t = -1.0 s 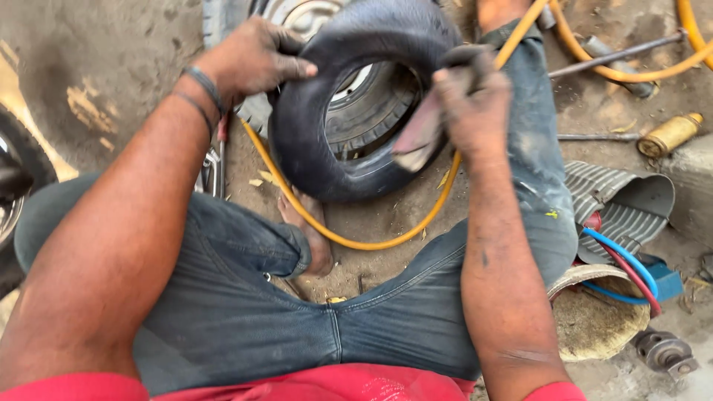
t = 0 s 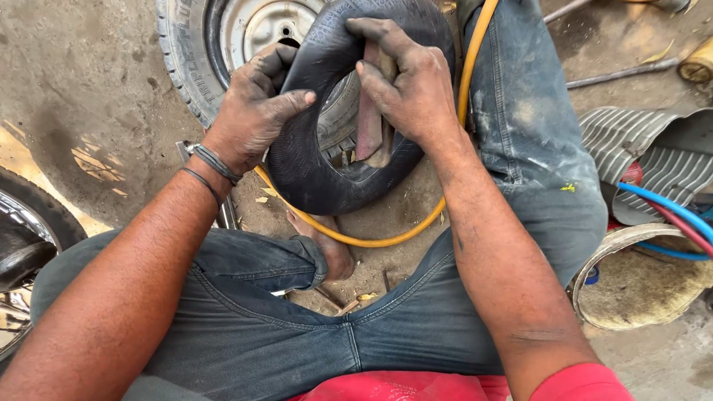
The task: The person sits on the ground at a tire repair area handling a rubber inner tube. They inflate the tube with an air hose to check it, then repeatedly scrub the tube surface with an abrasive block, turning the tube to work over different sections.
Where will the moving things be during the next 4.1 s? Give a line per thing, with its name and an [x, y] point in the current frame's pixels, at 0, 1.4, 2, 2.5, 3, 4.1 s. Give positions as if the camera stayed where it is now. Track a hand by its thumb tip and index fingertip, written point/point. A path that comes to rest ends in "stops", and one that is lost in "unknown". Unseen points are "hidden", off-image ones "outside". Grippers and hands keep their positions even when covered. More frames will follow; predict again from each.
black rubber inner tube: [359, 106] [361, 111] [361, 113] [373, 110] [368, 113] [373, 111]
pink abrasive block: [375, 102] [369, 112] [369, 111] [350, 115] hidden [388, 86]
left hand: [315, 99]/[313, 63] [309, 103]/[314, 71] [309, 105]/[318, 82] [324, 108]/[333, 88] [332, 108]/[343, 85] [338, 112]/[347, 95]
right hand: [360, 68]/[354, 22] [356, 74]/[366, 40] [365, 74]/[379, 55] [365, 53]/[375, 42] unknown

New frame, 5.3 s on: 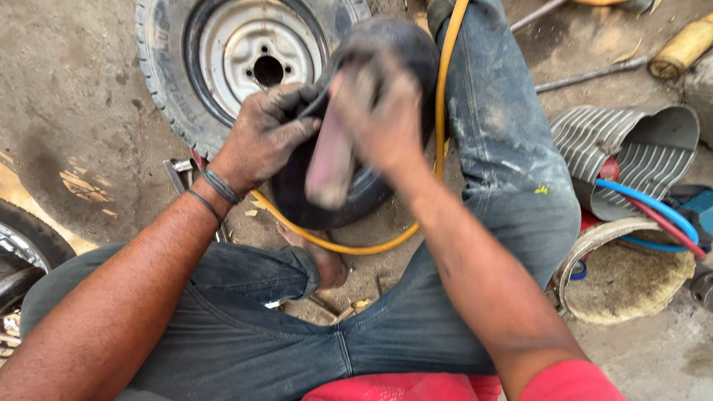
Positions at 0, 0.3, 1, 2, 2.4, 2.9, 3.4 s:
pink abrasive block: [336, 139] [338, 147] [336, 146] [340, 145] [345, 125] [376, 85] [337, 137]
right hand: [353, 69]/[365, 41] [364, 61]/[376, 32] [361, 62]/[376, 41] [357, 58]/[368, 25] [352, 60]/[362, 31] [371, 43]/[390, 15] [362, 52]/[377, 29]

